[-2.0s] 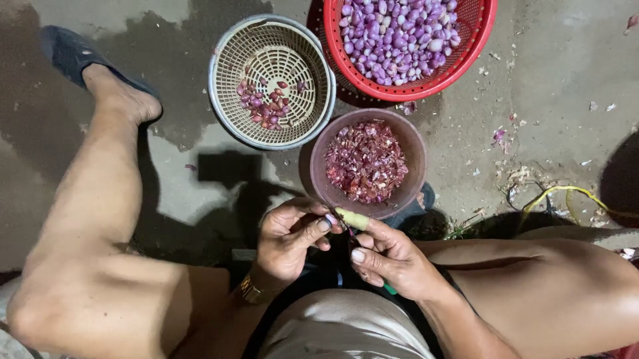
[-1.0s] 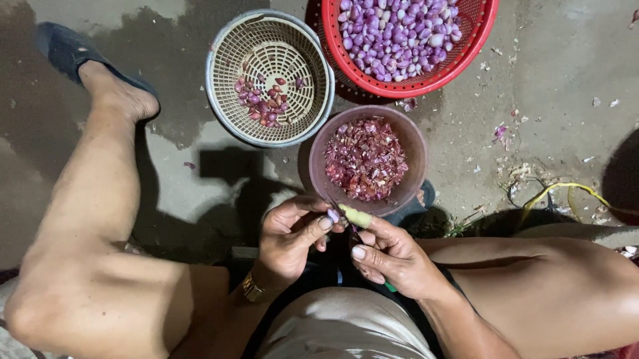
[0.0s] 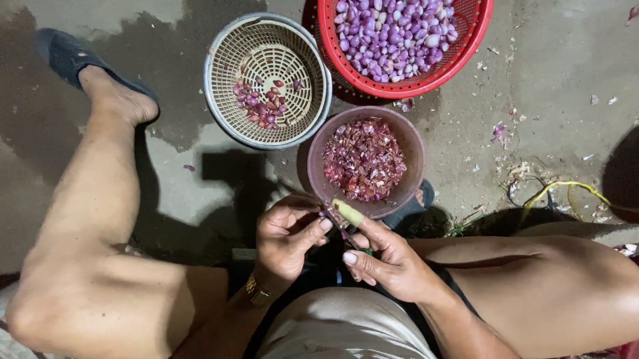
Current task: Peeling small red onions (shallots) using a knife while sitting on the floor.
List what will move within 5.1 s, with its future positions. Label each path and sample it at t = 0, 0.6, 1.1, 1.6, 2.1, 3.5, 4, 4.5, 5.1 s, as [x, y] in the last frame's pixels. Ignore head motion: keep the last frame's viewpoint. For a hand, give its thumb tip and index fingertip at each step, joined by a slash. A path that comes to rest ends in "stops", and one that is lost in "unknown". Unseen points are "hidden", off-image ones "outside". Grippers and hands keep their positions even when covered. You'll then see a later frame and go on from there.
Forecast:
green-handled knife: [347, 236] [350, 234] [370, 223] [390, 205] [360, 217] [352, 240] [364, 241] [351, 240] [366, 239]
small purple shallot: [323, 213] [332, 214] [325, 196] hidden hidden hidden hidden hidden hidden
left hand: [325, 226]/[318, 206] [326, 226]/[326, 210] [321, 198]/[319, 191] [258, 116]/[259, 107] [256, 115]/[257, 118] [328, 230]/[326, 214] [331, 218]/[333, 204] [330, 219]/[322, 207] [333, 216]/[331, 207]
right hand: [347, 259]/[337, 205] [352, 253]/[338, 210] [364, 222]/[363, 179] [369, 210]/[370, 221] [346, 219]/[345, 178] [349, 256]/[337, 206] [359, 239]/[346, 202] [352, 257]/[342, 211] [363, 242]/[353, 206]

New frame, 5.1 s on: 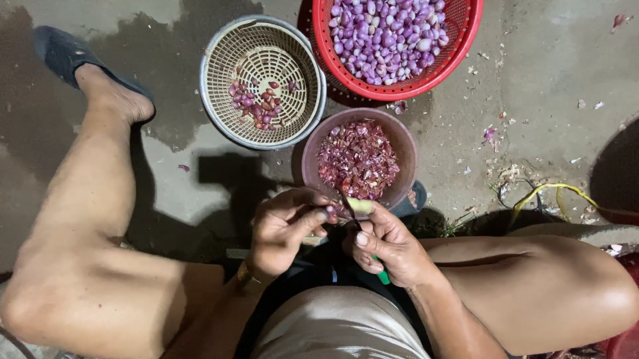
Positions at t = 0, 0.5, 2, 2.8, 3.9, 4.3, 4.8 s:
left hand: [329, 211]/[327, 202] [330, 215]/[323, 200] [332, 214]/[325, 199] [329, 210]/[323, 195] [332, 214]/[325, 207] [340, 213]/[336, 198] [340, 220]/[335, 204]
right hand: [358, 236]/[349, 201] [348, 245]/[339, 201] [352, 241]/[344, 204] [353, 246]/[348, 190] [352, 246]/[347, 208] [363, 229]/[360, 193] [361, 240]/[356, 194]

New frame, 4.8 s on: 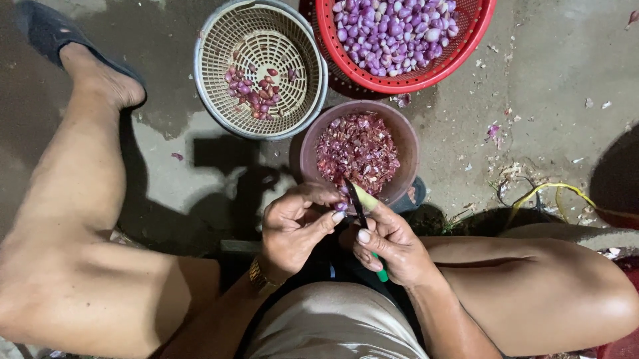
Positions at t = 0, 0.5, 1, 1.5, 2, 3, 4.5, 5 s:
green-handled knife: [363, 224] [371, 211] [373, 201] [366, 211] [360, 226] [355, 238] [355, 235] [361, 235]
small purple shallot: [340, 206] [331, 190] hidden hidden hidden hidden hidden hidden
left hand: [341, 214]/[336, 196] [324, 190]/[331, 175] [346, 85]/[352, 40] [247, 109]/[250, 111] [258, 119]/[247, 101] [317, 209]/[317, 181] [332, 209]/[330, 195] [325, 202]/[324, 185]
right hand: [361, 234]/[358, 187] [368, 209]/[367, 170] [368, 202]/[366, 167] [359, 218]/[360, 169] [344, 210]/[344, 167] [350, 242]/[340, 191] [352, 233]/[343, 201] [354, 233]/[349, 183]

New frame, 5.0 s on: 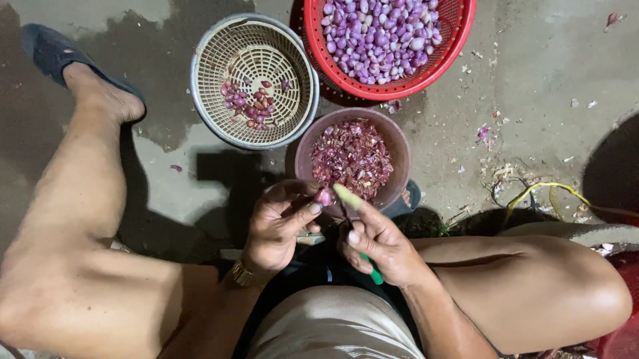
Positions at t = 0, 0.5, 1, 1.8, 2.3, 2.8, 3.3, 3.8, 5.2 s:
green-handled knife: [354, 236] [353, 235] [351, 233] [346, 232] [358, 229] [342, 231] [359, 228] [361, 221] [359, 228]
left hand: [319, 205]/[317, 189] [324, 206]/[320, 186] [339, 219]/[327, 201] [324, 212]/[315, 195] [320, 206]/[317, 186] [325, 211]/[315, 196] [320, 208]/[325, 189] [321, 210]/[322, 184] [317, 206]/[317, 197]
right hand: [348, 234]/[341, 186] [349, 240]/[342, 189] [349, 233]/[339, 195] [346, 241]/[337, 193] [352, 230]/[348, 184] [344, 240]/[336, 200] [354, 232]/[350, 194] [358, 225]/[355, 186] [354, 233]/[347, 195]

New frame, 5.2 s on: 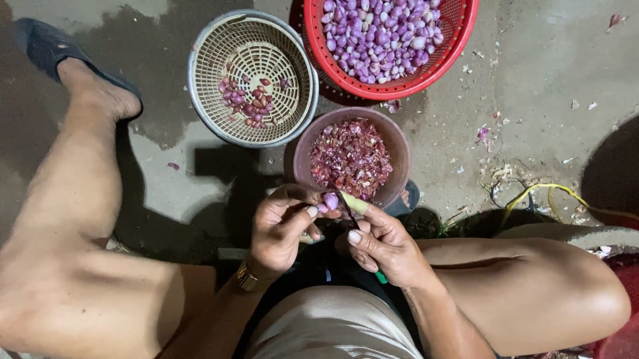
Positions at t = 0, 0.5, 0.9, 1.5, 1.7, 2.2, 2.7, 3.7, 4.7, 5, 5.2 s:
green-handled knife: [358, 229] [361, 228] [357, 229] [360, 221] [366, 217] [348, 231] [349, 230] [362, 208] [351, 216] [351, 239] [336, 237]
plump pink-purple shallot: [329, 201] [336, 199] [327, 200] [322, 197] [318, 193] [299, 199] [299, 200] hidden hidden hidden hidden
small reddish shallot: hidden hidden hidden hidden hidden hidden hidden hidden [300, 131] [312, 193] [313, 205]
left hand: [317, 207]/[317, 198] [317, 208]/[321, 198] [320, 206]/[320, 189] [314, 198]/[319, 182] [311, 196]/[315, 179] [329, 208]/[318, 188] [335, 209]/[321, 197] [312, 77]/[303, 44] [295, 137]/[306, 125] [307, 207]/[307, 185] [311, 218]/[309, 198]
right hand: [354, 234]/[346, 196] [356, 232]/[350, 193] [352, 231]/[347, 193] [355, 222]/[353, 184] [359, 215]/[360, 176] [341, 238]/[338, 187] [342, 238]/[336, 193] [356, 203]/[358, 164] [342, 220]/[343, 167] [346, 242]/[335, 193] [338, 256]/[326, 203]

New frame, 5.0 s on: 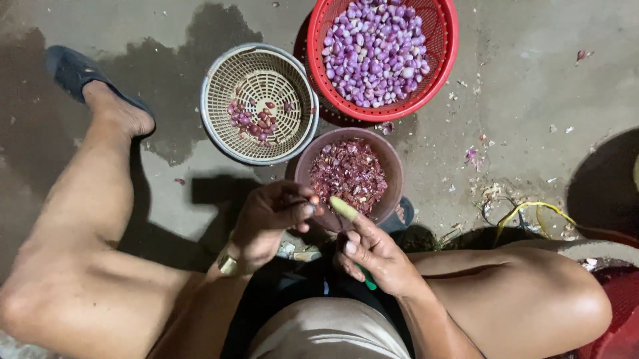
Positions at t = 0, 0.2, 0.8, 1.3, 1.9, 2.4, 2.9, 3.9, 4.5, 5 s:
green-handled knife: [349, 244] [335, 243] [344, 238] [351, 240] [342, 237] [358, 236] [344, 237] [355, 238] [355, 237] [345, 237]
small reddish shallot: [313, 200] [314, 212] [326, 221] [326, 214] [322, 215] [326, 209] [322, 212] stops
left hand: [308, 214]/[308, 193] [312, 225]/[310, 205] [328, 229]/[317, 215] [323, 218]/[322, 205] [329, 221]/[319, 210] [321, 211]/[322, 203] [327, 217]/[318, 209] [324, 216]/[324, 202] [326, 218]/[324, 205] [329, 219]/[320, 207]
right hand: [345, 247]/[334, 202] [336, 261]/[326, 211] [345, 248]/[335, 207] [347, 240]/[340, 202] [343, 252]/[336, 207] [350, 232]/[347, 189] [345, 248]/[335, 206] [352, 245]/[344, 203] [353, 243]/[345, 204] [346, 250]/[337, 208]

